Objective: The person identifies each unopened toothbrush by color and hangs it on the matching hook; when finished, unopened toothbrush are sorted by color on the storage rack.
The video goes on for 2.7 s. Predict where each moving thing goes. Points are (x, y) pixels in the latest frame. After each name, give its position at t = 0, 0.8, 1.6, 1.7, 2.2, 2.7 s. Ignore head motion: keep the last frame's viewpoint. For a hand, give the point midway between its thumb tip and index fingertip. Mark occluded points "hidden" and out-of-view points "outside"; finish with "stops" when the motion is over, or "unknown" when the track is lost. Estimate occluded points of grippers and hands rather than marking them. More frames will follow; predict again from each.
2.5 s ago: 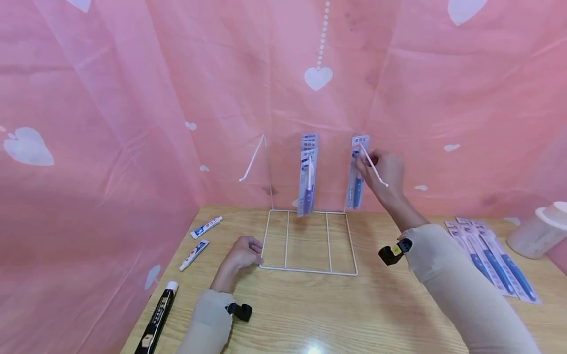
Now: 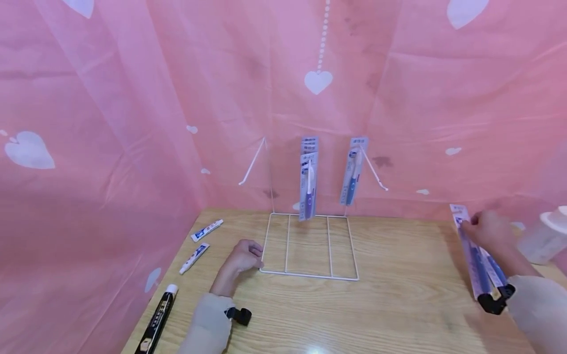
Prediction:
packaged blue toothbrush: (470, 250) (442, 218) (401, 230) (397, 230) (378, 216) (364, 196)
right hand: (477, 227) (454, 198) (411, 214) (406, 214) (390, 199) (381, 183)

